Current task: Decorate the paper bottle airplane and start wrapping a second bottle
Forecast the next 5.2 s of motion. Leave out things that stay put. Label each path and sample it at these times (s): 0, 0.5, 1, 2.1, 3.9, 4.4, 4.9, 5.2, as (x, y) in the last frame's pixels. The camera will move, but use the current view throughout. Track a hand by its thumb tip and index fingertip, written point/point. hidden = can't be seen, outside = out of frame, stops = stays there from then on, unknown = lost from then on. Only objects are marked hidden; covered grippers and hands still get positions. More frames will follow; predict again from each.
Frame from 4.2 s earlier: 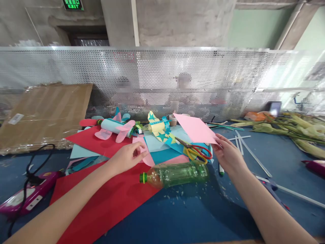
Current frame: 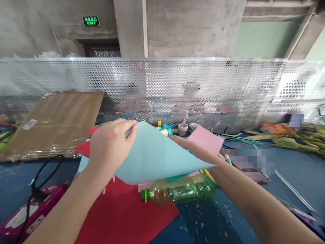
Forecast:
light blue paper sheet: (155, 155) (141, 124) (157, 189) (191, 224) (189, 218) stops
green plastic bottle: (180, 190) (180, 190) (207, 134) (163, 153) (172, 157) (172, 158) (175, 138) (176, 147)
left hand: (134, 125)/(136, 125) (122, 97)/(118, 88) (185, 206)/(195, 196) (185, 210)/(181, 193) (158, 141)/(161, 145) (157, 143)/(156, 153) (149, 141)/(150, 141) (161, 153)/(161, 150)

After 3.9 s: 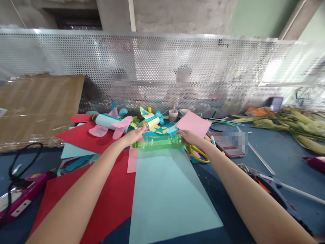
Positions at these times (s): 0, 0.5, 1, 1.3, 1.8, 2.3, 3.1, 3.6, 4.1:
light blue paper sheet: (170, 192) (170, 192) (170, 192) (170, 192) (170, 192) (168, 187) (171, 182) (170, 178) (170, 178)
green plastic bottle: (160, 142) (160, 142) (164, 124) (164, 132) stops
left hand: (146, 127)/(149, 131) (145, 129)/(145, 138) (136, 127)/(138, 128) (149, 139)/(149, 136) (149, 143)/(150, 142) (160, 176)/(160, 172) (147, 215)/(143, 208) (147, 201)/(142, 192) (148, 200)/(141, 193)

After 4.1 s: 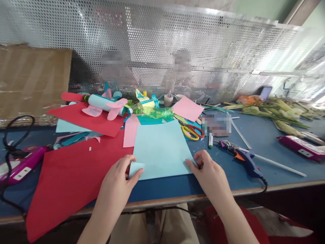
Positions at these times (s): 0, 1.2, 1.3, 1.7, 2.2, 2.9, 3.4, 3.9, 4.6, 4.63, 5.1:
left hand: (141, 167)/(135, 163) (136, 169)/(135, 171) (136, 169)/(135, 171) (137, 172)/(135, 171) (137, 172)/(136, 171) (137, 170)/(135, 164) (135, 168)/(135, 166) stops

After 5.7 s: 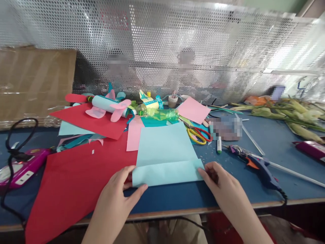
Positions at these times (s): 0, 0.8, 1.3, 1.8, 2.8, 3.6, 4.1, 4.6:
left hand: (142, 182)/(134, 168) (138, 175)/(134, 160) (139, 173)/(134, 159) (140, 171)/(136, 163) (142, 172)/(137, 166) (141, 174)/(136, 164) stops
right hand: (200, 169)/(206, 176) (198, 167)/(203, 174) (200, 162)/(205, 172) (200, 160)/(205, 169) (192, 178)/(195, 154) (198, 169)/(205, 166) (197, 170)/(204, 174) (197, 169)/(200, 170)

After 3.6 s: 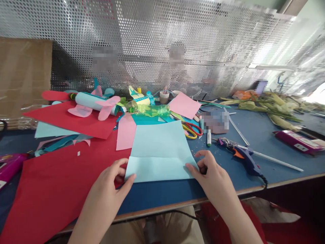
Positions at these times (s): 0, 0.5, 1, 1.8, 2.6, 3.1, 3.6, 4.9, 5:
left hand: (131, 173)/(126, 164) (132, 173)/(128, 166) (130, 173)/(127, 166) (129, 180)/(156, 176) (162, 227)/(160, 180) (166, 224)/(162, 183) (166, 223)/(160, 183) (155, 225)/(155, 181) (150, 227)/(151, 181)
right hand: (189, 163)/(196, 160) (188, 164)/(195, 168) (188, 164)/(191, 165) (188, 163)/(191, 165) (189, 164)/(191, 165) (179, 187)/(168, 178) (164, 201)/(159, 183) (204, 196)/(195, 182) (206, 196)/(196, 182)

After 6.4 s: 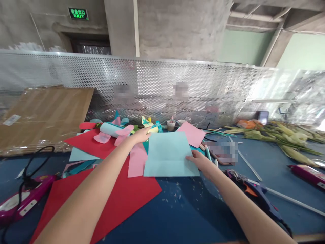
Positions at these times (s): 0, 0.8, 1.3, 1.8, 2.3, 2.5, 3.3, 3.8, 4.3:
light blue paper sheet: (170, 155) (167, 168) (173, 178) (171, 178) (169, 179) (170, 180) (171, 175) (177, 175) (178, 175)
left hand: (151, 132)/(152, 127) (158, 143)/(154, 139) (161, 152)/(158, 143) (159, 151)/(157, 140) (154, 153)/(159, 142) (160, 155)/(167, 145) (156, 161)/(159, 137) (146, 157)/(153, 150) (153, 157)/(156, 136)
right hand: (185, 156)/(184, 156) (184, 150)/(185, 148) (180, 143)/(182, 139) unknown

